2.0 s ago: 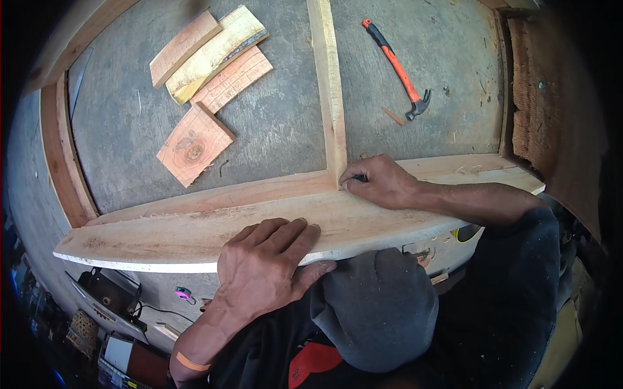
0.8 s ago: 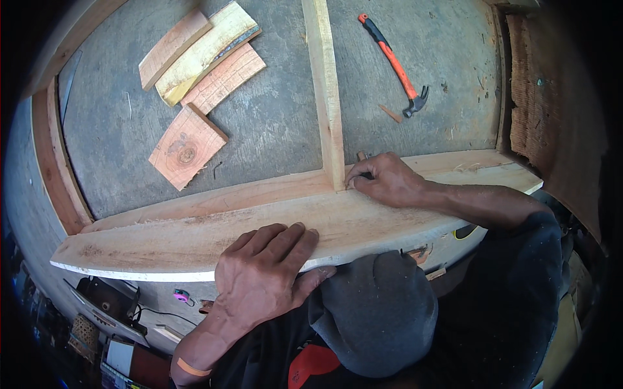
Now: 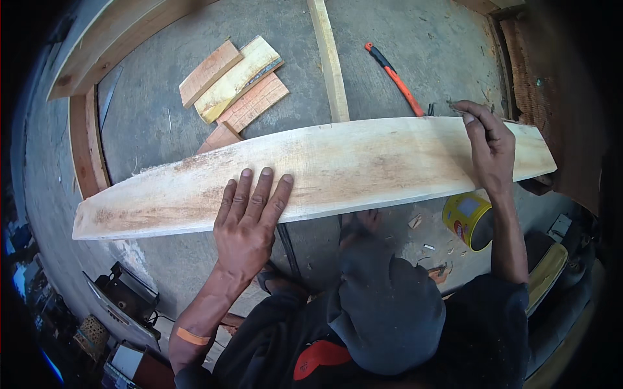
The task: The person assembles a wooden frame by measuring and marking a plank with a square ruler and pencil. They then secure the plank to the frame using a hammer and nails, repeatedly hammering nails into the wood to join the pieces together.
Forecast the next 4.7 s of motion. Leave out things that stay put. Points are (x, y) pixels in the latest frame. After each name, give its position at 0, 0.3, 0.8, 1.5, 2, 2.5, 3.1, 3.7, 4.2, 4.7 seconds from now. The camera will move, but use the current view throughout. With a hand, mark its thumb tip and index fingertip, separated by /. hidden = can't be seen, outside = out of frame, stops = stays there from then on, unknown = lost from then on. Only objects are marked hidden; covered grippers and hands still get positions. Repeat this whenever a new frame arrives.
long pale wooden plank: (316, 170) (275, 161) (222, 123) (212, 139) (208, 178) (281, 160) stops
steel try square with red handle: (107, 101) (107, 101) (107, 101) (107, 101) (107, 101) (121, 84) (109, 130) (257, 149) (309, 157) (311, 156)
short dark pencil: (458, 110) hidden hidden hidden hidden hidden hidden (342, 217) hidden hidden
left hand: (259, 208)/(288, 176) (284, 208)/(284, 181) (231, 293)/(227, 290) (256, 283)/(254, 276) (119, 179)/(119, 171) (113, 100)/(104, 96) (107, 99)/(102, 100) (306, 187)/(313, 185) (301, 105)/(294, 86) (310, 104)/(300, 91)
right hand: (470, 116)/(460, 105) (437, 121)/(430, 111) (401, 120)/(403, 114) (336, 175)/(340, 179) (357, 177)/(361, 185) (451, 248)/(451, 256) (422, 243)/(423, 258) (326, 228)/(333, 208) (314, 225)/(312, 224) (315, 216)/(317, 213)

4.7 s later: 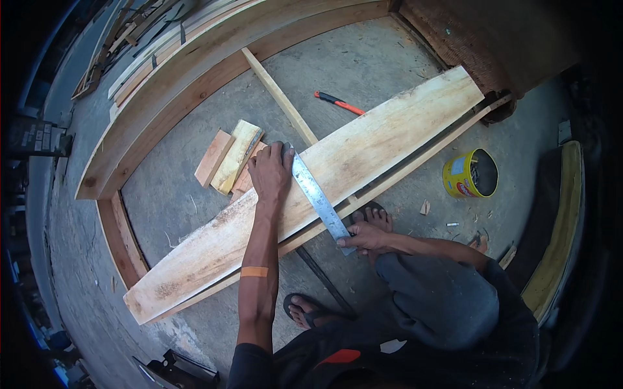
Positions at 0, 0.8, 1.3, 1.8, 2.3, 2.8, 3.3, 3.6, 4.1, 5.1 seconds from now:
steel try square with red handle: (311, 188) (312, 187) (313, 187) (311, 189) (313, 187) (319, 184) (320, 184) (322, 185) (306, 181) (179, 213)
short pinkish wooden block: (214, 158) (214, 158) (214, 158) (214, 158) (214, 158) (214, 158) (214, 158) (214, 158) (214, 158) (288, 189)
short dark pencil: hidden (360, 193) (304, 155) (315, 161) (328, 168) (321, 152) (313, 149) (345, 175) (390, 213) hidden
left hand: (293, 150)/(283, 145) (294, 160)/(284, 145) (301, 168)/(283, 145) (305, 167)/(286, 145) (298, 159)/(283, 140) (300, 152)/(287, 136) (300, 155)/(289, 138) (302, 156)/(291, 137) (280, 144)/(270, 138) (252, 194)/(266, 180)
right hand: (338, 242)/(342, 243) (359, 198)/(361, 199) (311, 159)/(315, 156) (346, 204)/(344, 198) (333, 170)/(332, 164) (325, 154)/(324, 150) (317, 152)/(317, 146) (316, 155)/(319, 152) (396, 216)/(394, 211) (408, 199)/(408, 188)

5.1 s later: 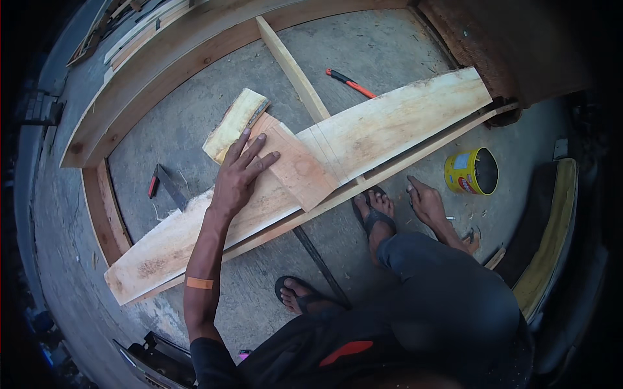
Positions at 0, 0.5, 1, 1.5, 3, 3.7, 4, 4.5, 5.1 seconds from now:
orange-handled claw hammer: (358, 88) (358, 88) (358, 88) (358, 88) (349, 85) (367, 55) (342, 128) (354, 135) (378, 144)
short pinkish wooden block: (292, 163) (301, 161) (302, 157) stops
small steel nail: hidden hidden hidden hidden (294, 139) (303, 137) stops
left hand: (253, 166)/(271, 152) (319, 205)/(325, 180) (315, 200)/(324, 179) (313, 200)/(322, 179) (295, 146)/(291, 142) (303, 142)/(299, 136) (306, 141)/(302, 134) (310, 140)/(306, 135) (325, 202)/(317, 166)
right hand: (411, 188)/(411, 177) (393, 195)/(389, 183) (377, 199)/(372, 188) (377, 207)/(368, 199) (334, 79)/(345, 90) (367, 67)/(364, 61) (373, 154)/(363, 129) (381, 159)/(368, 132) (397, 168)/(394, 147)

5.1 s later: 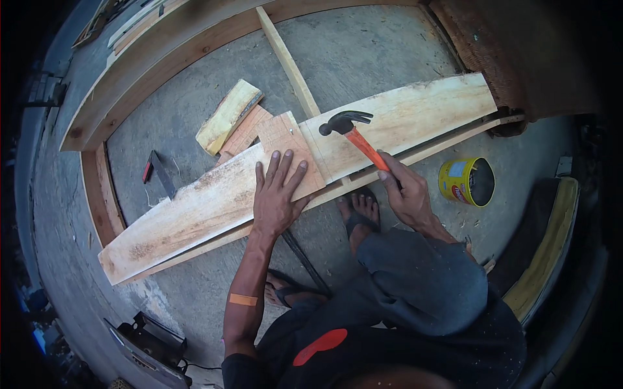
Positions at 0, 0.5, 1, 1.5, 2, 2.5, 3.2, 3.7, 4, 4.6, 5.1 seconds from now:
orange-handled claw hammer: (365, 148) (435, 156) (343, 143) (381, 109) (343, 132) (372, 74) (407, 83) (348, 129) (340, 128) (336, 124) (374, 141)
right hand: (384, 174)/(383, 151) (377, 162)/(377, 145) (366, 161)/(367, 151) (389, 145)/(389, 126) (365, 156)/(363, 141) (383, 135)/(388, 126) (381, 144)/(383, 139) (369, 145)/(379, 146) (363, 154)/(374, 151) (352, 153)/(363, 152) (396, 160)/(402, 152)

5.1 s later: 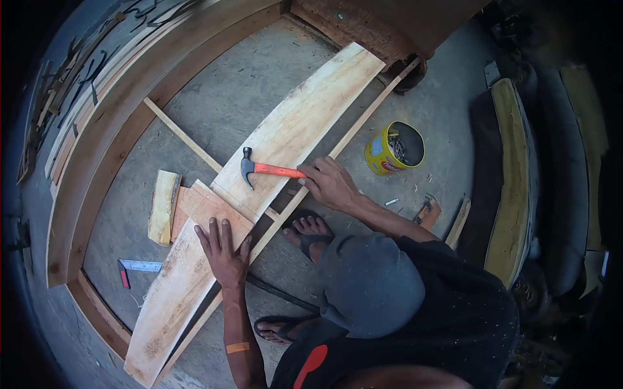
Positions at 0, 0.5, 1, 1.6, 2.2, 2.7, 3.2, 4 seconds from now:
orange-handled claw hammer: (280, 171) (289, 174) (289, 174) (289, 174) (289, 174) (284, 171) (253, 259) (282, 197)
small steel nail: hidden hidden hidden hidden hidden (220, 237) (186, 253) (231, 224)
left hand: (247, 241)/(225, 221) (245, 244)/(222, 223) (244, 244)/(224, 222) (246, 245)/(222, 228) (250, 243)/(225, 231) (228, 238)/(227, 237) (189, 253)/(191, 251) (236, 225)/(232, 221)
right hand: (308, 176)/(310, 165) (390, 145)/(393, 142) (402, 150)/(402, 149) (395, 152)/(398, 149) (397, 134)/(401, 135) (292, 177)/(291, 158) (285, 250)/(260, 240) (305, 216)/(293, 200)

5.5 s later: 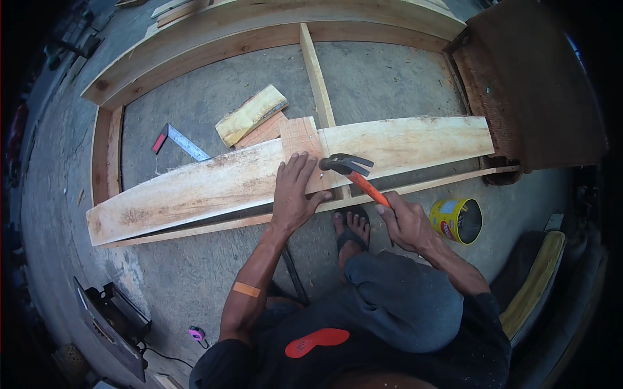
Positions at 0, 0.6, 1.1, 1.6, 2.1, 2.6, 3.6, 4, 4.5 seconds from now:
orange-handled claw hammer: (369, 189) (543, 190) (362, 182) (399, 153) (386, 191) (373, 169) (365, 158) (396, 150) (364, 190)
left hand: (321, 189)/(309, 162) (308, 199)/(292, 160) (313, 197)/(298, 158) (301, 199)/(289, 160) (307, 198)/(293, 161) (308, 199)/(293, 163) (311, 199)/(297, 165) (308, 194)/(293, 160) (312, 193)/(299, 158)
right hand: (382, 207)/(386, 199) (453, 196)/(431, 187) (382, 205)/(390, 205) (415, 186)/(409, 188) (389, 208)/(389, 199) (390, 197)/(397, 200) (384, 187)/(395, 197) (407, 190)/(403, 196) (387, 196)/(386, 195)

